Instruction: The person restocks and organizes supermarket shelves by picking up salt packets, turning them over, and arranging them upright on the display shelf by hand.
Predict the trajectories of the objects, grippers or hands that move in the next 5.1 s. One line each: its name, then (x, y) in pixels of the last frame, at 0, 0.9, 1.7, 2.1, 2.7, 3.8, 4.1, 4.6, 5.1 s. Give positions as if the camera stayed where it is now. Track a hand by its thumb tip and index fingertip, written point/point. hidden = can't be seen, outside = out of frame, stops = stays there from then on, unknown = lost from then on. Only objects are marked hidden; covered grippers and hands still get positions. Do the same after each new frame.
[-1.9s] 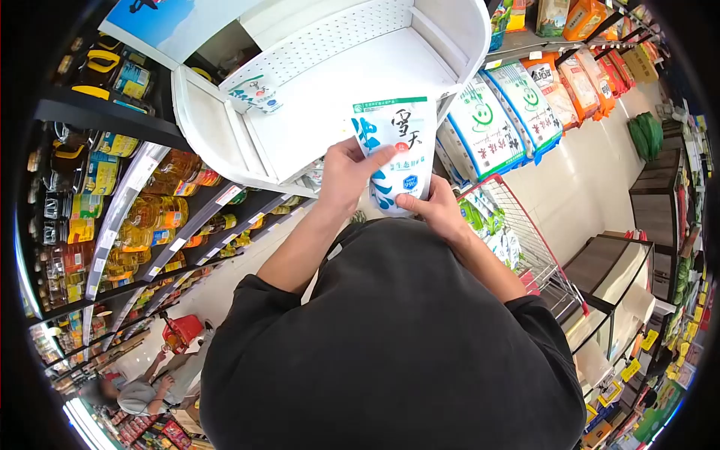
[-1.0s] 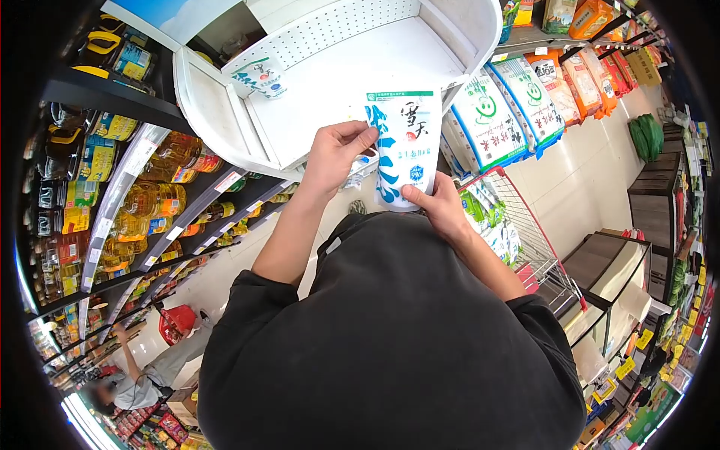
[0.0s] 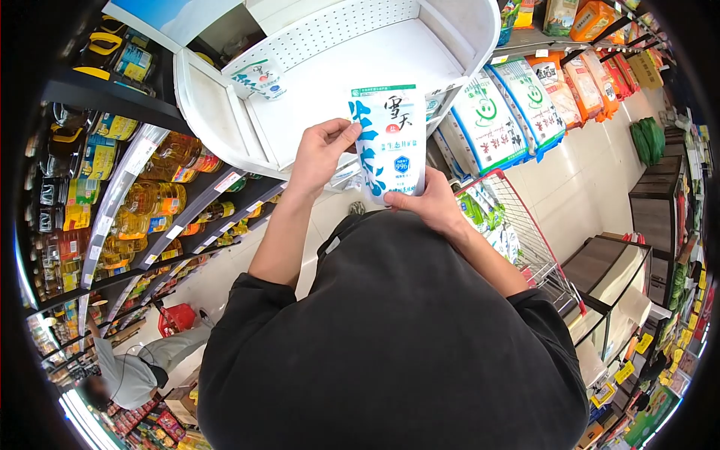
white and teal salt packet: (389, 142) (391, 135) (393, 102) (382, 121) (367, 135) (358, 129) (354, 127) stops
left hand: (359, 127)/(364, 133) (393, 157)/(388, 145) (382, 137)/(379, 118) (403, 160)/(374, 99) (354, 195)/(419, 113) (331, 193)/(403, 112) (326, 191)/(399, 112) (326, 184)/(401, 112) (332, 173)/(391, 110)
right hand: (386, 198)/(388, 181) (389, 184)/(391, 171) (393, 156)/(390, 142) (403, 165)/(407, 127) (389, 214)/(378, 207) (371, 212)/(360, 209) (366, 210)/(354, 208) (366, 209)/(354, 204) (364, 205)/(355, 195)

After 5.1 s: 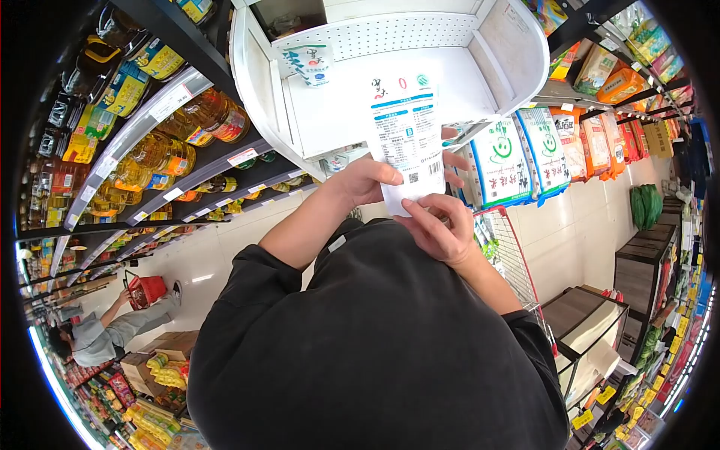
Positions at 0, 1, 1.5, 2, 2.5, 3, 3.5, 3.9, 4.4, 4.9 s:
white and teal salt packet: (406, 135) (348, 110) (311, 76) (308, 86) stops
white and teal salt packet: hidden hidden hidden hidden hidden hidden hidden (384, 179) (506, 180) (492, 173)
left hand: (401, 178)/(456, 135) (358, 133)/(313, 94) (352, 149)/(333, 125) (340, 159)/(335, 139) (337, 162)/(333, 145) (335, 184)/(334, 178) (341, 166)/(340, 155) (377, 178)/(378, 175) (505, 151)/(513, 119) (464, 172)/(462, 170)
right hand: (404, 215)/(406, 203) (325, 107)/(345, 94) (308, 61)/(313, 56) (301, 69)/(306, 62) (313, 50)/(318, 44) (315, 42)/(323, 39) (471, 229)/(473, 227) (457, 229)/(464, 222) (465, 207)/(467, 189) (463, 212)/(463, 186)

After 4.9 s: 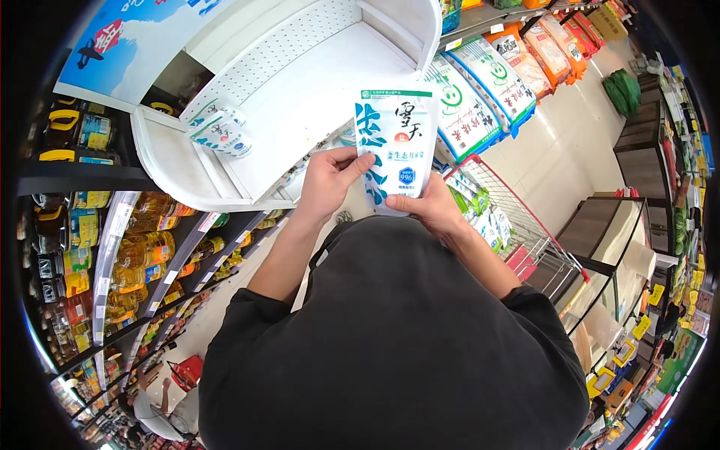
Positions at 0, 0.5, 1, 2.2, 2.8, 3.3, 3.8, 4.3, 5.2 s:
white and teal salt packet: (223, 136) (223, 136) (223, 136) (223, 136) (221, 149) (229, 158) (222, 161) stops
white and teal salt packet: (207, 116) (207, 116) (207, 116) (207, 116) (207, 116) (207, 116) (207, 116) (216, 123) (213, 145)
white and teal salt packet: (395, 150) (352, 139) (268, 160) (243, 171) stops
left hand: (373, 159)/(375, 156) (323, 159)/(330, 162) (243, 179)/(241, 178) (210, 162)/(198, 142) (219, 174)/(219, 166) (216, 177)/(209, 162) (213, 204)/(204, 190) (215, 227)/(203, 217) (220, 213)/(211, 204)
right hand: (388, 200)/(383, 170) (362, 171)/(362, 146) (272, 174)/(274, 168) (257, 136)/(253, 126) (237, 143)/(236, 138) (244, 151)/(241, 148) (248, 151)/(246, 147) (232, 134)/(231, 117) (249, 144)/(242, 138)

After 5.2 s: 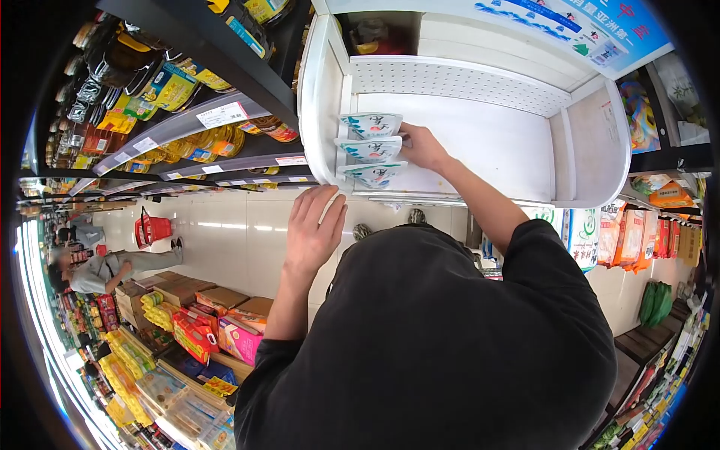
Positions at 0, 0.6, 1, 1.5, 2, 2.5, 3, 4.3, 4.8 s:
white and teal salt packet: hidden hidden hidden hidden hidden hidden (462, 277) (513, 317) (527, 319)
left hand: (340, 208)/(342, 198) (366, 231)/(369, 226) (367, 259)/(374, 253) (380, 255)/(384, 242) (421, 228)/(437, 205) (439, 184)/(437, 175) (451, 265)/(452, 264) (415, 186)/(410, 176) (421, 209)/(424, 207)
right hand: (395, 145)/(392, 132) (406, 212)/(411, 203) (393, 305)/(402, 307) (419, 371)/(424, 374) (437, 379)/(441, 383) (472, 328)/(475, 333) (466, 305)/(486, 293) (486, 322)/(496, 311) (504, 323)/(506, 309)

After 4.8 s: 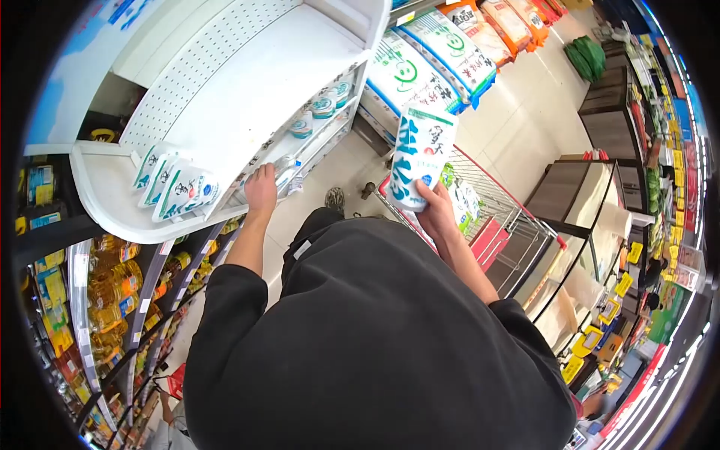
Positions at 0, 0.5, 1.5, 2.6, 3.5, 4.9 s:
white and teal salt packet: (420, 155) (453, 173) (258, 135) (158, 146) (137, 155) (137, 155)
white and teal salt packet: (283, 172) (342, 230) (202, 310) (174, 250) (107, 245) (132, 134)
left hand: (270, 173)/(271, 168) (306, 235)/(311, 228) (234, 291)/(230, 281) (206, 283)/(200, 272) (181, 254)/(171, 243) (328, 335)/(327, 339)
right hand: (418, 182)/(412, 168) (436, 213)/(428, 185) (279, 172)/(280, 145) (177, 148)/(172, 140) (210, 177)/(185, 147) (172, 132)/(170, 122)

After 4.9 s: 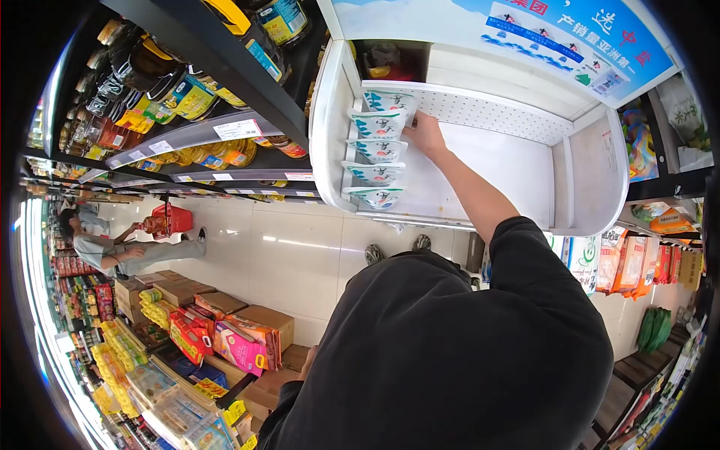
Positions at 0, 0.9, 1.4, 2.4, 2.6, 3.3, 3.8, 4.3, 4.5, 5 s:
white and teal salt packet: hidden hidden hidden (388, 194) (386, 196) (414, 364) (410, 350) (417, 357) stops
left hand: (322, 349)/(318, 349) (317, 293)/(315, 291) (333, 245)/(329, 240) (384, 181)/(383, 169) (385, 186)/(382, 177) (417, 369)/(423, 371) (427, 353)/(428, 338) (425, 364)/(428, 355) stops
right hand: (403, 129)/(407, 119) (428, 223)/(434, 222) (407, 290)/(413, 292) (410, 391)/(411, 397) (409, 392)/(411, 397) (413, 381)/(433, 368) (404, 380)/(405, 363) (405, 390)/(414, 369) (406, 389)/(412, 373) (406, 395)/(411, 378)

